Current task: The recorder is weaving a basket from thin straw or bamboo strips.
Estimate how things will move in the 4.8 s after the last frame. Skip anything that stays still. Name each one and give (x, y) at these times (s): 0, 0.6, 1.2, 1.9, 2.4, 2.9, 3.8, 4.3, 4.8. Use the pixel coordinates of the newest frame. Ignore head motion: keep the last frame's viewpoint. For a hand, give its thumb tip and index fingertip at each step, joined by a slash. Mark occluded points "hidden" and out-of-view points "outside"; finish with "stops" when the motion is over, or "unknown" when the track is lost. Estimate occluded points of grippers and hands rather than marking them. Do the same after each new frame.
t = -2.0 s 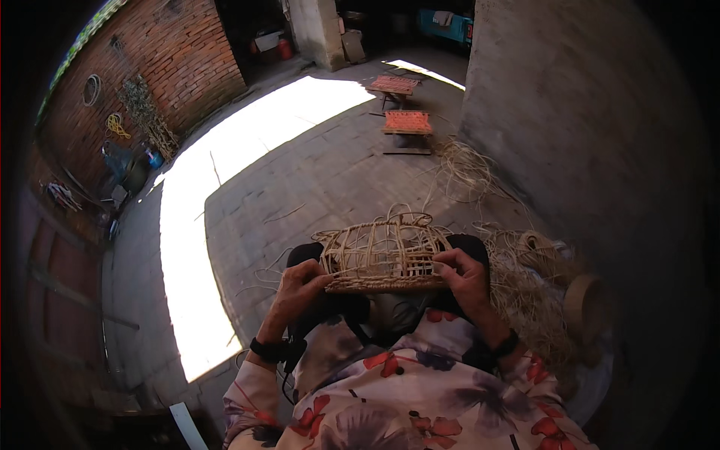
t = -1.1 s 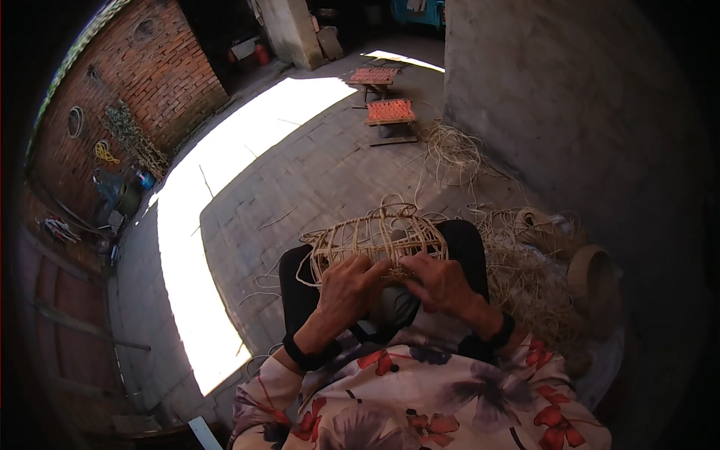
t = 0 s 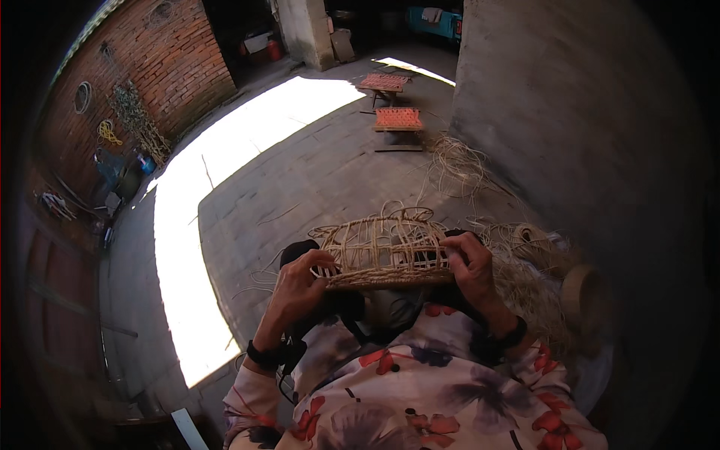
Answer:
long straw weaving strand: (335, 273) (416, 267) (394, 269) (266, 245) (394, 301) (406, 306) (404, 308) (410, 315) (406, 315)
left hand: (321, 279)/(328, 261) (407, 274)/(414, 261) (377, 276)/(369, 276) (220, 236)/(214, 230) (362, 314)/(366, 309) (385, 254)/(389, 239) (346, 251)/(348, 238) (365, 263)/(362, 260) (356, 269)/(356, 251)
right hand: (452, 254)/(445, 246) (447, 254)/(450, 248) (451, 271)/(448, 265) (416, 244)/(419, 225) (394, 349)/(364, 230) (433, 255)/(426, 241) (430, 261)/(424, 246) (444, 265)/(438, 256) (436, 256)/(426, 251)

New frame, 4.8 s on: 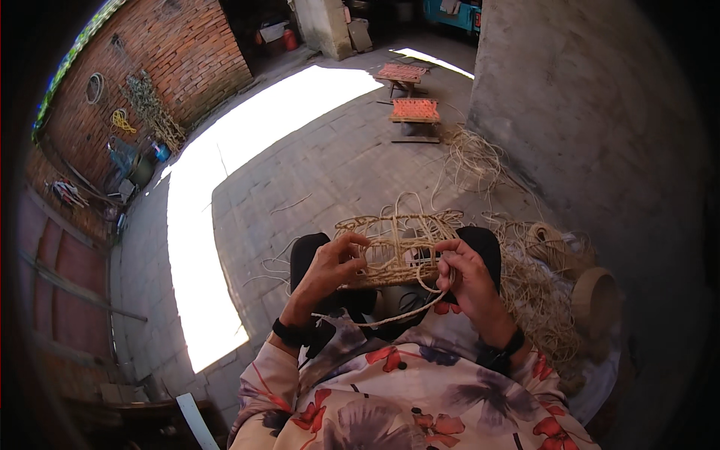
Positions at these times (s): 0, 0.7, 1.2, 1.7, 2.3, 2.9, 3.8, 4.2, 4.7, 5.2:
long straw weaving strand: (414, 312) (411, 318) (456, 244) (374, 303) (343, 303) (414, 297) (427, 310) (429, 303) (409, 299) (423, 309)
left hand: (366, 262)/(367, 244) (345, 260)/(341, 250) (343, 256)/(342, 252) (306, 249)/(306, 249) (297, 229)/(309, 237) (287, 252)/(290, 252) (288, 263)/(286, 257) (340, 266)/(336, 264) (252, 273)/(247, 267) (346, 265)/(340, 265)
right hand: (448, 253)/(438, 247) (480, 260)/(469, 228) (483, 236)/(483, 227) (477, 259)/(482, 259) (413, 287)/(395, 291) (498, 248)/(486, 250) (489, 254)/(477, 237) stops

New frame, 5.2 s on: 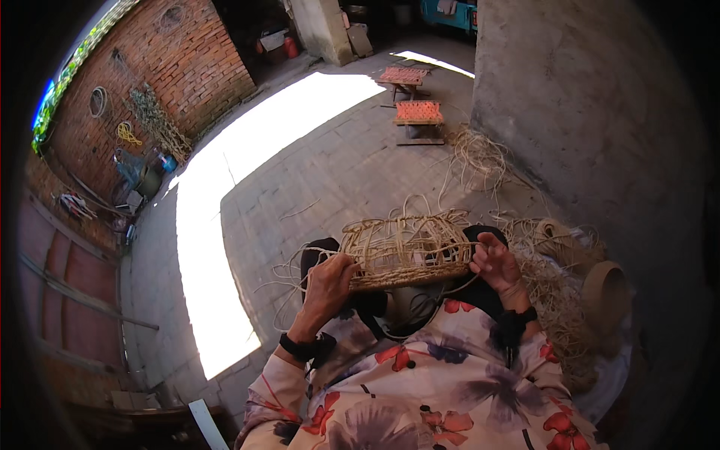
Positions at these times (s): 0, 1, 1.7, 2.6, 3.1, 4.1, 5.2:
long straw weaving strand: (433, 308) (339, 263) (322, 272) (334, 277) (316, 273) (316, 296) (375, 312)
left hand: (356, 267)/(350, 267) (338, 271)/(337, 272) (305, 273)/(305, 268) (323, 279)/(321, 274) (395, 274)/(401, 266) (390, 281)/(397, 268) (403, 278)/(409, 274)
right hand: (498, 250)/(480, 235) (499, 252)/(479, 237) (462, 229)/(456, 219) (449, 257)/(444, 246) (424, 284)/(418, 255) (429, 267)/(416, 258) (457, 264)/(454, 257)

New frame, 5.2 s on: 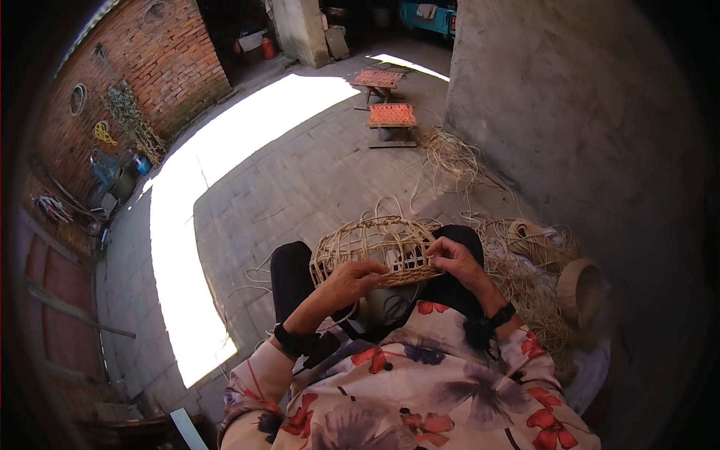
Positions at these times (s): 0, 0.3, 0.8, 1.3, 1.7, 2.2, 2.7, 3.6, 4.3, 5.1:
long straw weaving strand: (351, 312) (353, 278) (358, 256) (389, 248) (392, 244) (355, 304) (360, 307) (376, 259) (401, 275) (399, 312)
left hand: (378, 277)/(384, 273) (334, 285)/(343, 280) (323, 293)/(330, 284) (372, 253)/(373, 237) (372, 264)/(390, 229) (287, 251)/(287, 235) (331, 254)/(333, 238) (365, 268)/(381, 236) (363, 254)/(364, 251) (329, 263)/(324, 273)
right hand: (432, 263)/(428, 256) (449, 238)/(447, 230) (402, 247)/(407, 223) (409, 255)/(407, 255) (395, 254)/(400, 252) (414, 233)/(419, 226) (379, 254)/(378, 254) (384, 263)/(389, 260) (423, 230)/(430, 233) (431, 250)/(422, 242)

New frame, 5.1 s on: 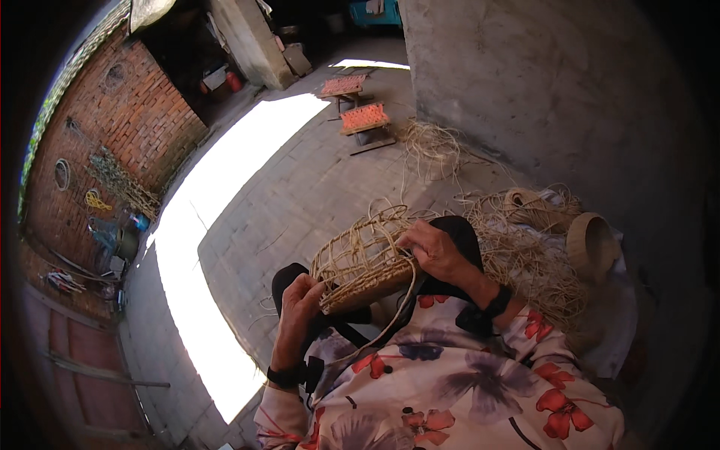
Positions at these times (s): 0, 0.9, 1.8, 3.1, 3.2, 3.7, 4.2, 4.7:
long straw weaving strand: (396, 315) (443, 267) (425, 289) (454, 323) (454, 322) (256, 337) (295, 324) (292, 309)
left hand: (319, 282)/(317, 293) (291, 283)/(286, 275) (267, 297)/(260, 291) (345, 274)/(339, 275) (348, 276)/(340, 279) (193, 383)/(198, 390) (257, 327)/(256, 323) (255, 331)/(251, 325)
right hand: (416, 247)/(404, 242) (522, 192)/(526, 183) (474, 228)/(476, 214) (455, 236)/(455, 228) (455, 236)/(455, 230) (462, 235)/(462, 229) stops

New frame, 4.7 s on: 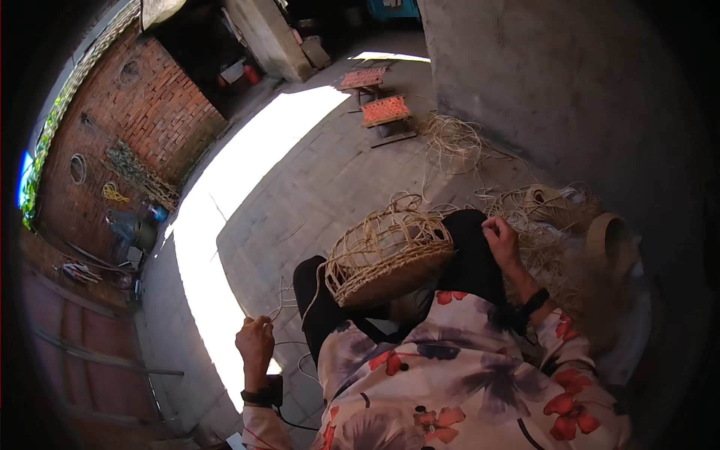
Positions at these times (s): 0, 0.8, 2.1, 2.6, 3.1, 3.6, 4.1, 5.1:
long straw weaving strand: (309, 301) (374, 265) (379, 261) (384, 300) (393, 308) (393, 303) (376, 312) (362, 307)
left hand: (271, 323)/(268, 317) (371, 276)/(371, 264) (342, 266)/(351, 258) (378, 248)/(375, 242) (397, 266)/(398, 231) (381, 255)/(389, 223) (342, 258)/(329, 236) (371, 256)/(379, 234)
right hand: (485, 230)/(485, 226) (406, 275)/(392, 256) (439, 263)/(430, 252) (414, 263)/(401, 248) (414, 243)/(415, 242) (404, 249)/(410, 243) (368, 265)/(360, 255) (396, 293)/(384, 284)

